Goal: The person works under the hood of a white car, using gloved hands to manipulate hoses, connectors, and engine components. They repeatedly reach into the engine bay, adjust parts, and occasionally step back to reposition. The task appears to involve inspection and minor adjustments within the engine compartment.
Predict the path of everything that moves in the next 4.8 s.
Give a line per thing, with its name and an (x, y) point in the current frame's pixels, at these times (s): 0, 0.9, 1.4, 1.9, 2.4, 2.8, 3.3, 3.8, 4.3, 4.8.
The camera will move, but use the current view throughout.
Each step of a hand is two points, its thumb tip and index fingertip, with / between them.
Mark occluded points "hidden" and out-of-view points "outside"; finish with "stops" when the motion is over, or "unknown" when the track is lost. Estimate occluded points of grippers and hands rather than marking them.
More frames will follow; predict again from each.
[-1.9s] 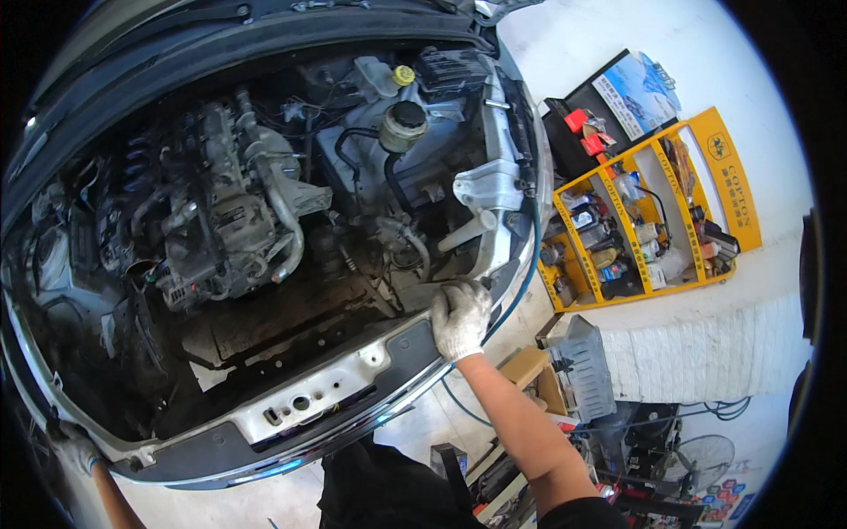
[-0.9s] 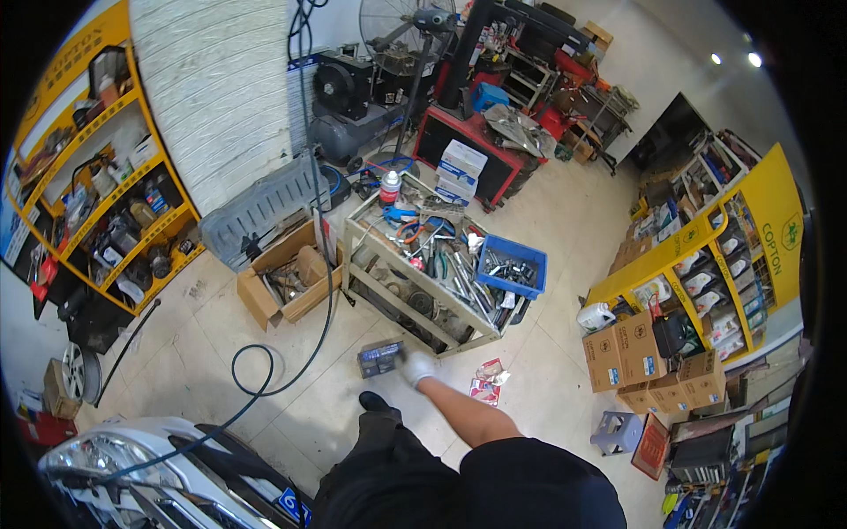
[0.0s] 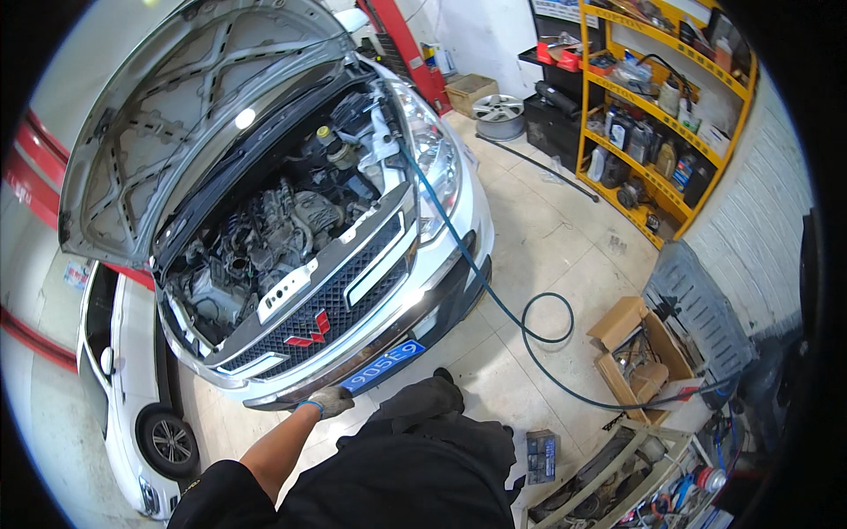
teal-handled pliers: hidden hidden (359, 207) (387, 217) (406, 227) (379, 211) (376, 209) (397, 213) (409, 220) (416, 232)
power steering pump with pulley and hoses: (340, 214) (340, 214) (340, 214) (353, 219) (372, 217) (372, 214) (380, 214) stops
left hand: (354, 405)/(348, 398) (357, 270)/(363, 269) (346, 216)/(363, 215) (361, 218)/(370, 227) (369, 203)/(381, 228) (373, 201)/(381, 223) (388, 206)/(381, 228) (384, 203)/(376, 225) (387, 208)/(377, 230) (387, 208)/(384, 227)
right hand: (634, 502)/(648, 499) (594, 412)/(620, 397) (354, 239)/(349, 232) (375, 219)/(383, 220) (404, 232)/(405, 229) (377, 220)/(381, 212) (368, 217)/(379, 214) (392, 217)/(399, 215) (401, 214)/(405, 220) (416, 236)/(416, 228)

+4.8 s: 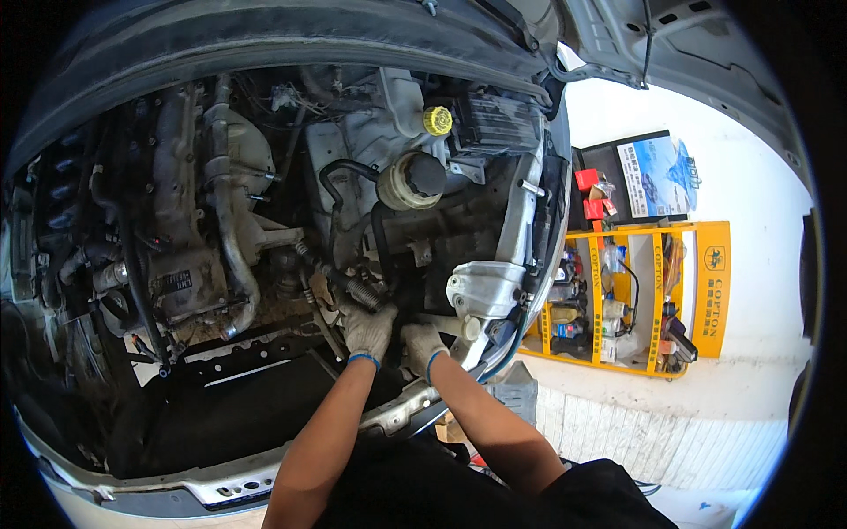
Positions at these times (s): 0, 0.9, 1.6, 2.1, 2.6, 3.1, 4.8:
teal-handled pliers: (404, 352) (403, 347) (406, 365) (518, 303) (530, 276) (547, 241) (553, 237)
power steering pump with pulley and hoses: (364, 290) (358, 288) (351, 290) (335, 293) (327, 306) (330, 306) (323, 292)
left hand: (390, 305)/(351, 297) (386, 306)/(349, 301) (380, 307)/(337, 292) (359, 305)/(320, 289) (347, 311)/(319, 302) (352, 315)/(312, 304) (305, 314)/(301, 325)
right hand: (404, 360)/(404, 343) (399, 356)/(400, 344) (393, 366)/(393, 360) (498, 321)/(534, 296) (508, 296)/(541, 274) (535, 249)/(551, 238) (344, 275)/(348, 278)

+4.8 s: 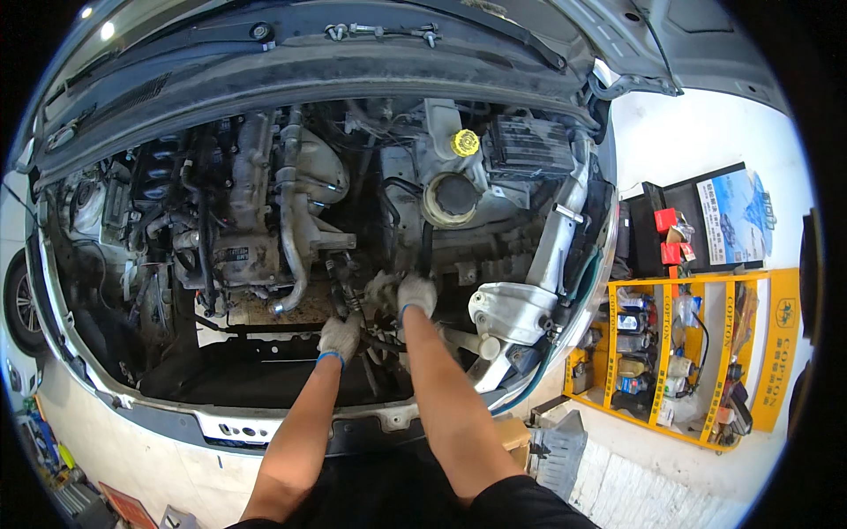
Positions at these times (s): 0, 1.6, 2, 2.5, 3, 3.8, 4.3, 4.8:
power steering pump with pulley and hoses: (376, 299) (355, 290) (351, 278) (341, 282) (338, 269) stops
left hand: (351, 313)/(348, 324) (353, 304)/(365, 301) (348, 298)/(359, 291) (335, 299)/(340, 298) (329, 283)/(337, 280) (333, 288)/(328, 289) (331, 284)/(329, 283) (336, 282)/(331, 291)
right hand: (398, 286)/(403, 291) (640, 325)/(619, 303) (388, 313)/(407, 277) (367, 292)/(370, 270) (370, 291)/(364, 260) (365, 287)/(359, 256) (368, 290)/(363, 261) (368, 283)/(363, 261)

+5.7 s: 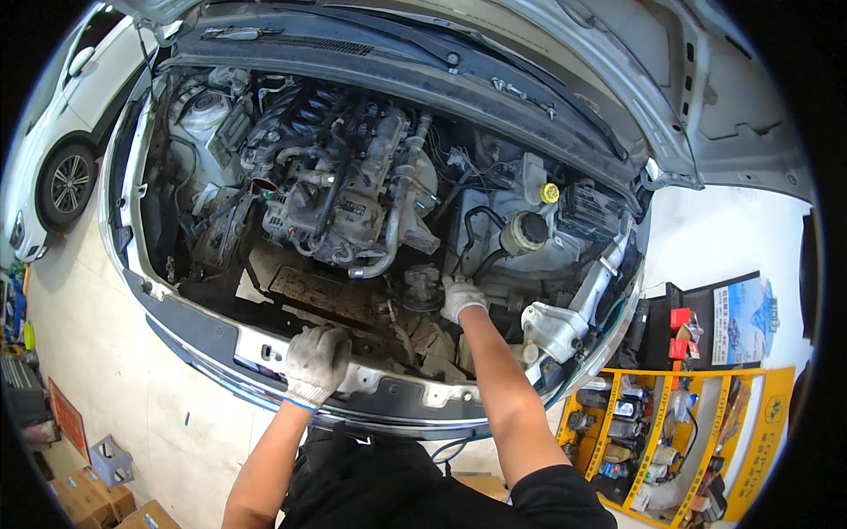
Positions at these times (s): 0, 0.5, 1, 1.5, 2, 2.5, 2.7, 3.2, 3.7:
power steering pump with pulley and hoses: (423, 287) (389, 294) (426, 279) (419, 275) (444, 307) (413, 274) (418, 268) hidden hidden
left hand: (344, 345)/(340, 338) (372, 354)/(363, 344) (408, 316)/(405, 310) (406, 277)/(415, 277) (425, 324)/(430, 323) (402, 294)/(402, 293) (405, 306)/(407, 298) (390, 356)/(402, 331) (416, 506)/(418, 495)
right hand: (442, 309)/(449, 279) (459, 411)/(482, 396) (435, 386)/(453, 379) (424, 388)/(441, 375) (422, 392)/(440, 378) (415, 384)/(434, 369) (413, 381)/(431, 372) outside outside

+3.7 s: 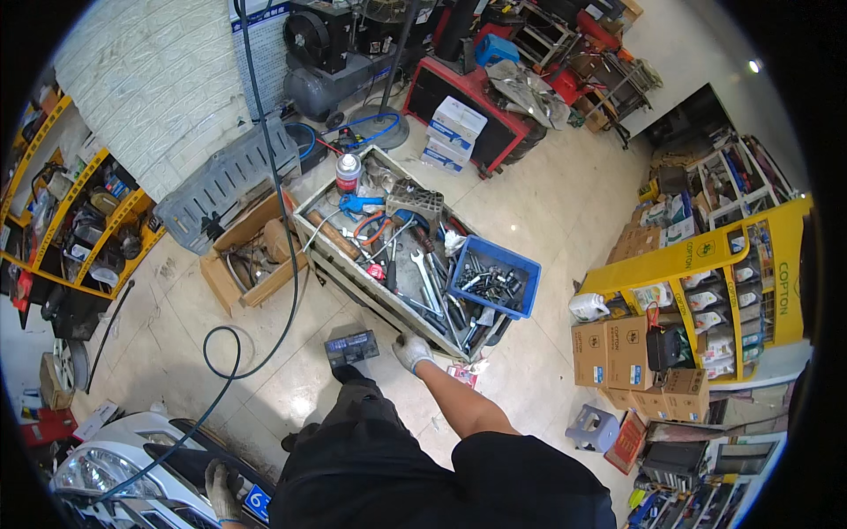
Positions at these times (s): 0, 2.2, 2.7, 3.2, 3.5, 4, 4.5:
long dark bolt: hidden (126, 460) (123, 525) outside hidden hidden hidden
left hand: (217, 469)/(215, 463) outside outside outside outside outside/(190, 525) outside
right hand: (393, 344)/(397, 341) (131, 461)/(122, 456) outside outside outside outside outside

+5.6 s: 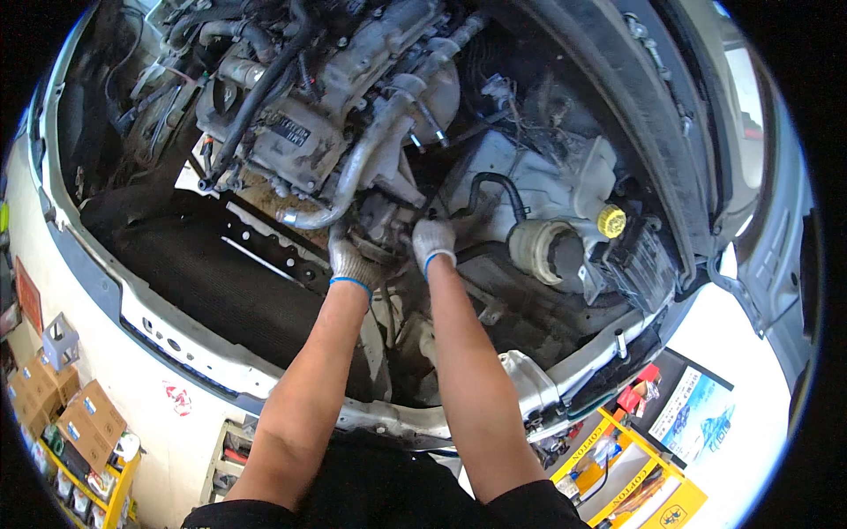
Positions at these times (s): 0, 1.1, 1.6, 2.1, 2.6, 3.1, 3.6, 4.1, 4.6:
power steering pump with pulley and hoses: (384, 227) (366, 226) (364, 233) (373, 241) (361, 227) (369, 228) (376, 230) (386, 234) (363, 226)
left hand: (343, 209)/(370, 195) (333, 208)/(362, 202) (326, 219)/(354, 214) (328, 227)/(359, 220) (332, 197)/(371, 202) (333, 193)/(374, 199) (341, 197)/(378, 201) (346, 197)/(382, 201) (339, 194)/(377, 201)
right hand: (412, 229)/(417, 236) (409, 168)/(407, 167) (397, 172)/(395, 166) (401, 163)/(403, 159) (404, 178)/(403, 176) (395, 182)/(392, 177) (408, 175)/(407, 176) (411, 171)/(409, 165) (395, 182)/(395, 188)

